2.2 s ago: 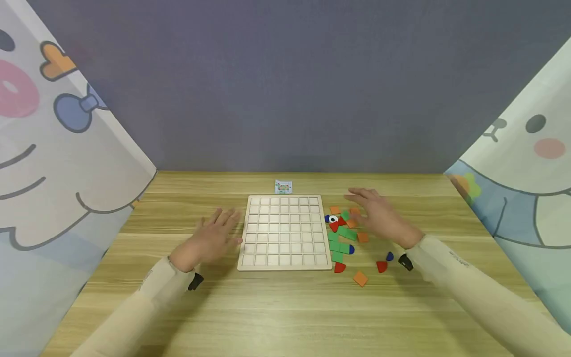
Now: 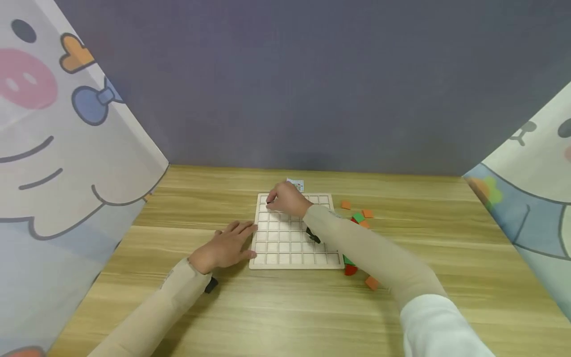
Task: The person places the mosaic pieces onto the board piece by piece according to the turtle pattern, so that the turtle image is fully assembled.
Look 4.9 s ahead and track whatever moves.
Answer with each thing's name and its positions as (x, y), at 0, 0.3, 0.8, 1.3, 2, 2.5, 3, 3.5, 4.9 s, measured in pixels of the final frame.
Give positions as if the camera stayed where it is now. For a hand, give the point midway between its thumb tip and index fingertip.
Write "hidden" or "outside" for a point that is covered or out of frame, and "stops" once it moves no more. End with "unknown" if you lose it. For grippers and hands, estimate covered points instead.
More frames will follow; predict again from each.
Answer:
green square tile: (359, 217) (359, 217) (359, 217) (359, 217) (359, 217) (357, 218) (357, 218) (345, 213) (267, 215)
right hand: (264, 208) (257, 211) (258, 211) (288, 197) (362, 219) (363, 223) (363, 223) (349, 218) (266, 220)

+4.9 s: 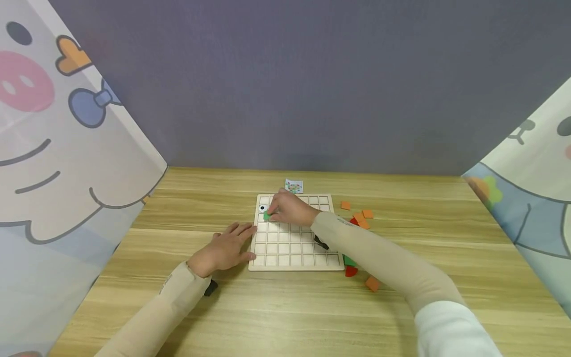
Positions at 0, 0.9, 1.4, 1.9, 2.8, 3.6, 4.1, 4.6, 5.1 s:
red quarter-circle tile: (353, 221) (353, 221) (353, 221) (353, 221) (352, 220) (287, 208) (273, 207) stops
right hand: (266, 222) (260, 224) (289, 212) (348, 212) (354, 224) (286, 213) (269, 214) (272, 213) (318, 205)

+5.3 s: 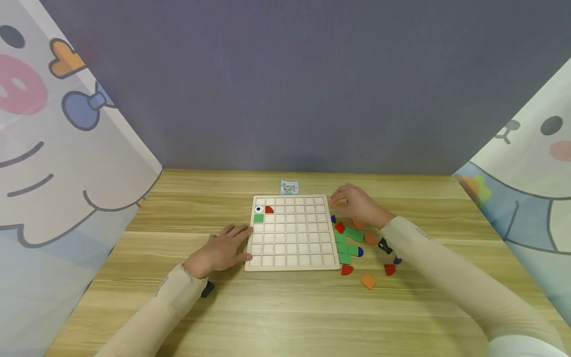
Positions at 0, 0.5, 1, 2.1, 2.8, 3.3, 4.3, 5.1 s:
green square tile: (349, 232) (349, 232) (348, 234) (277, 217) (268, 218) stops
green square tile: (358, 236) (358, 236) (358, 236) hidden hidden hidden (357, 235) (286, 226)
right hand: (332, 209) (353, 240) (352, 242) (278, 224) (267, 226) (304, 217) (361, 243) (287, 232)

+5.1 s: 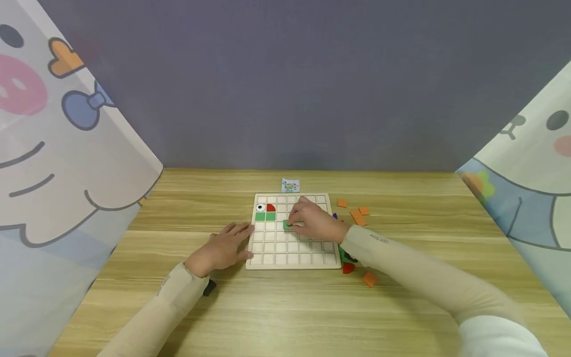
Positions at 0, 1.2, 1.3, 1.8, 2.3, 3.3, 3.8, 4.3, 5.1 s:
green square tile: (287, 225) (269, 225) stops
red quarter-circle tile: (348, 268) (348, 268) (348, 268) (346, 269) (350, 276) (271, 238) stops
right hand: (288, 231) (296, 225) (312, 230) (352, 279) (353, 287) (268, 244) (264, 242) (272, 236) (340, 231)

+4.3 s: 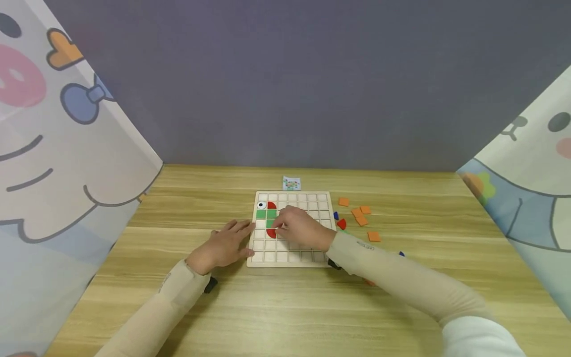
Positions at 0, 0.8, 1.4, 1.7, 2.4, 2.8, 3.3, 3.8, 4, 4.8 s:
red quarter-circle tile: (342, 224) (342, 222) (331, 215) (301, 214) (284, 214) stops
right hand: (274, 234) (342, 230) (327, 220) (298, 219) (281, 220) (281, 220) (281, 218) (305, 213) (333, 204) (337, 208)

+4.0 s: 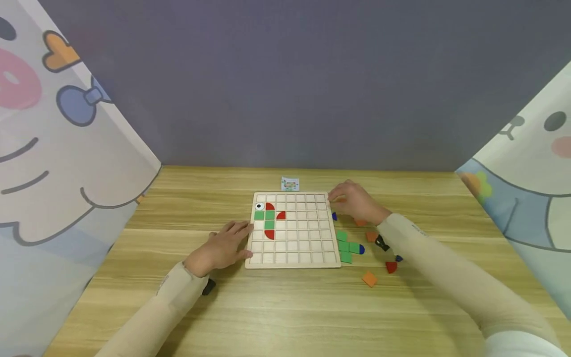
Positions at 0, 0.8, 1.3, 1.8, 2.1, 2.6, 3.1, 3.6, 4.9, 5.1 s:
orange square tile: (340, 202) (335, 203) (283, 224) stops
orange square tile: (364, 210) (364, 210) (364, 210) (364, 210) (364, 210) (364, 210) (364, 210) (331, 214) (282, 234) (282, 234)
right hand: (331, 205) (335, 209) (283, 230) (282, 231) (281, 232) (345, 209) (369, 215) (333, 222) (330, 218) (337, 224)

